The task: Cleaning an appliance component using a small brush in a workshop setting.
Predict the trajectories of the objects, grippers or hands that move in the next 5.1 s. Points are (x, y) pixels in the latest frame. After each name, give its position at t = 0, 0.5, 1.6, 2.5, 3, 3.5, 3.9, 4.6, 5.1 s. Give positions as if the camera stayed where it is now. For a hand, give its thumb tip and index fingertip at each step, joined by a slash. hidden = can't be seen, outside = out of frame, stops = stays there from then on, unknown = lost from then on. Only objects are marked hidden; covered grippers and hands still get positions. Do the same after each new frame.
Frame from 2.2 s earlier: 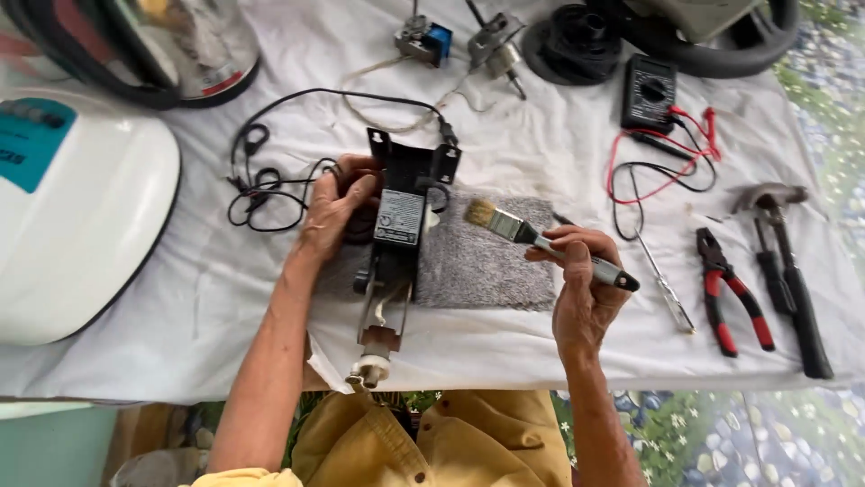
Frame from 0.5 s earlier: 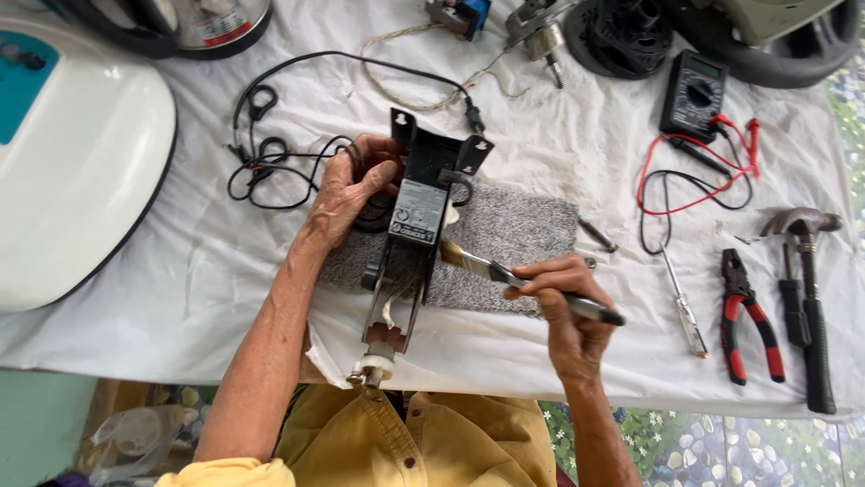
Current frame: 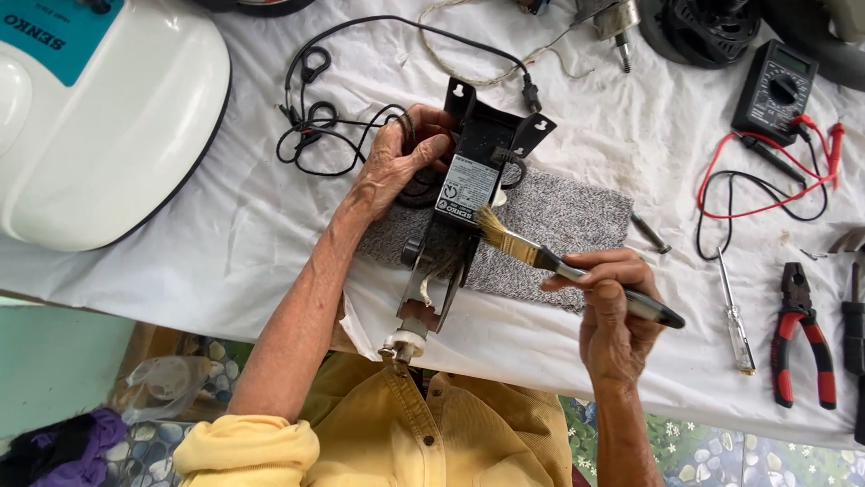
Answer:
small paintbrush with grey and black handle: (568, 268) (488, 265) (509, 262) (541, 124) (570, 103) (553, 124) (572, 130) (615, 234) (570, 287)
left hand: (455, 136)/(461, 121) (445, 140)/(454, 126) (444, 141)/(452, 127) (442, 139)/(452, 127) (446, 143)/(455, 129) (450, 143)/(456, 129) (440, 133)/(443, 123) stops
right hand: (611, 279)/(586, 285) (486, 261)/(491, 265) (545, 274)/(537, 281) (514, 116)/(534, 110) (532, 86)/(562, 89) (537, 134)/(534, 102) (522, 94)/(517, 96) (646, 220)/(601, 223) (592, 261)/(570, 291)

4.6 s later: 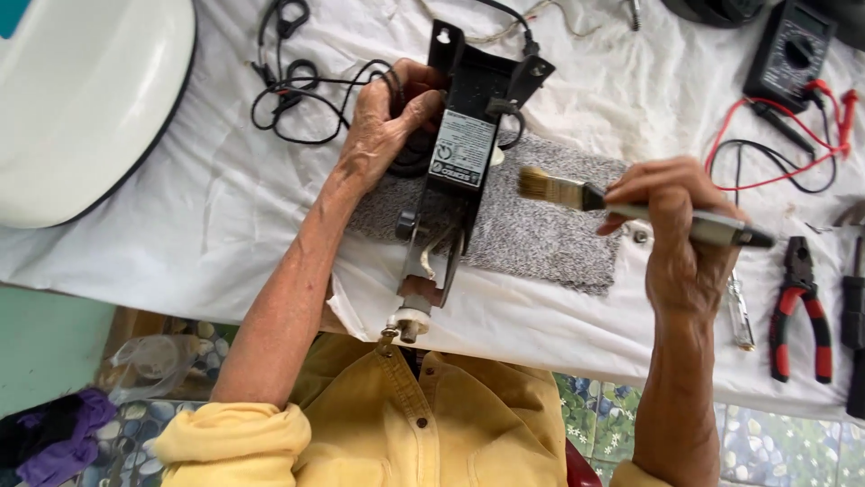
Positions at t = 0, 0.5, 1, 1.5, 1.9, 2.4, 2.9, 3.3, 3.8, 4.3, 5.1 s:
small paintbrush with grey and black handle: (629, 207) (576, 265) (570, 281) (553, 336) (573, 320) (654, 352) (762, 359) (801, 313) (805, 406) (752, 364) (750, 332)
black power cord with plug: (305, 84) (302, 87) (309, 91) (310, 97) (308, 91) (307, 89) (312, 97) (324, 94) (324, 95) (320, 89) (320, 87)
right hand: (667, 191)/(612, 195) (601, 237)/(575, 269) (575, 273)/(579, 281) (569, 354)/(561, 340) (576, 322)/(573, 317) (646, 332)/(650, 314) (757, 345)/(751, 351) (780, 314)/(795, 307) (790, 358)/(798, 365) (733, 302)/(777, 319) (729, 330)/(736, 333)

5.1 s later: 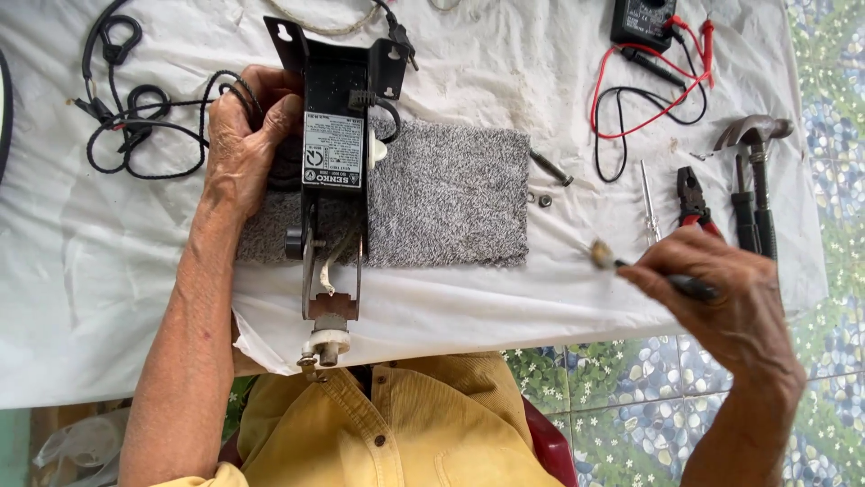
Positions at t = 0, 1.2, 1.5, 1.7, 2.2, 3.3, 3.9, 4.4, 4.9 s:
small paintbrush with grey and black handle: (649, 275) (424, 160) (397, 207) (361, 241) (382, 224) (467, 236) (470, 109) (441, 139) (404, 40)
black power cord with plug: (151, 119) (135, 115) (136, 117) (133, 115) (134, 116) (146, 112) (156, 107) (155, 109) (146, 109)
right hand: (630, 277)/(638, 278) (451, 144)/(454, 137) (436, 206)/(423, 208) (366, 256)/(350, 260) (382, 233)/(385, 229) (513, 235)/(490, 235) (499, 108)/(478, 111) (438, 185)/(430, 166) (417, 62)/(416, 51)

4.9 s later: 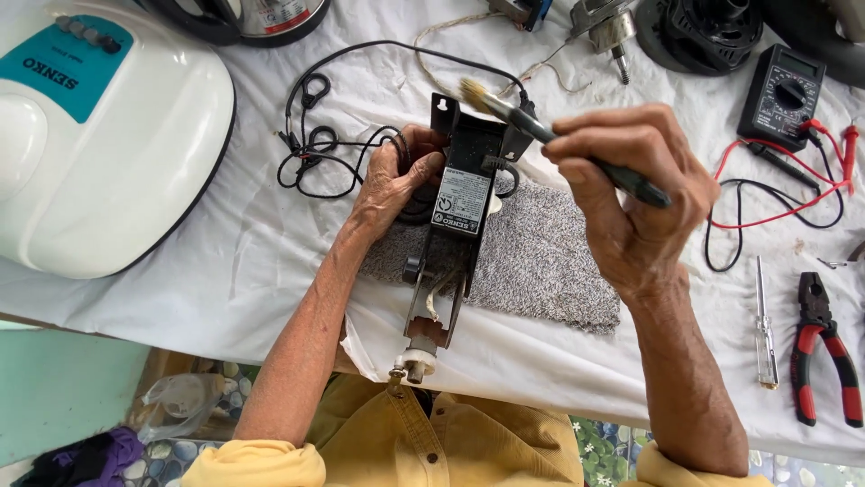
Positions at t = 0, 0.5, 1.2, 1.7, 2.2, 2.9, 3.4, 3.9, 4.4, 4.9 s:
small paintbrush with grey and black handle: (557, 139) (510, 148) (595, 162) (582, 222) stops
black metal fan mounting bracket: (457, 222) (459, 221) (458, 223) (459, 223) (453, 225) (461, 166) (471, 65) (499, 99) (465, 207) (483, 207)
black power cord with plug: (327, 149) (321, 148) (322, 151) (320, 155) (309, 154) (309, 153) (299, 156) (287, 160) (294, 156) (292, 154)
left hand: (442, 157)/(444, 146) (441, 158)/(445, 144) (443, 158)/(447, 146) (444, 157)/(448, 143) (425, 149)/(438, 147) (399, 129)/(431, 129) (395, 139)/(402, 154) (311, 143)/(310, 103) (270, 131)/(292, 108) (282, 125)/(313, 114)
right hand: (563, 156)/(561, 145) (480, 148)/(505, 147) (605, 171)/(607, 167) (594, 239)/(557, 210) (404, 352)/(398, 344) (472, 182)/(444, 177) outside outside (478, 116)/(462, 106) (516, 26)/outside

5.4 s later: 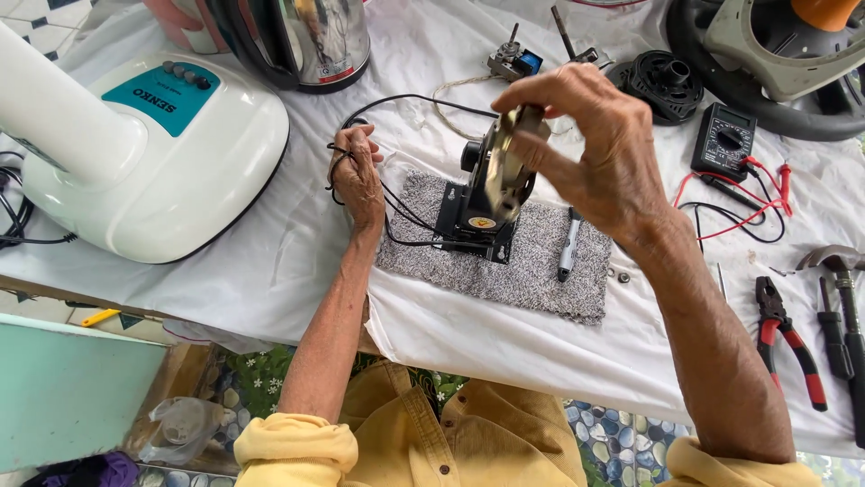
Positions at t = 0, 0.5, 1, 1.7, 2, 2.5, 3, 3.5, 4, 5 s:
black metal fan mounting bracket: (493, 189) (495, 204) (495, 206) (507, 195) (506, 184) (511, 185) (516, 185) (516, 190) (496, 193) (509, 194)
black power cord with plug: (351, 157) (355, 152) (355, 174) (365, 182) stops
left hand: (355, 134)/(372, 132) (367, 138)/(380, 137) (366, 191)/(350, 214) (394, 226)/(372, 254) (413, 203)/(421, 177) (490, 199)/(485, 136) (480, 203)/(473, 177) (485, 199)/(472, 183) (469, 185)/(468, 192) (473, 169)/(470, 166)
right hand: (507, 134)/(502, 105) (475, 260)/(461, 239) (503, 251)/(515, 200) (507, 198)/(519, 142) (521, 149)/(535, 100) (531, 104)/(532, 87) (524, 119)/(533, 96) (508, 157)/(524, 120) (551, 161)/(576, 94) (486, 222)/(541, 161)

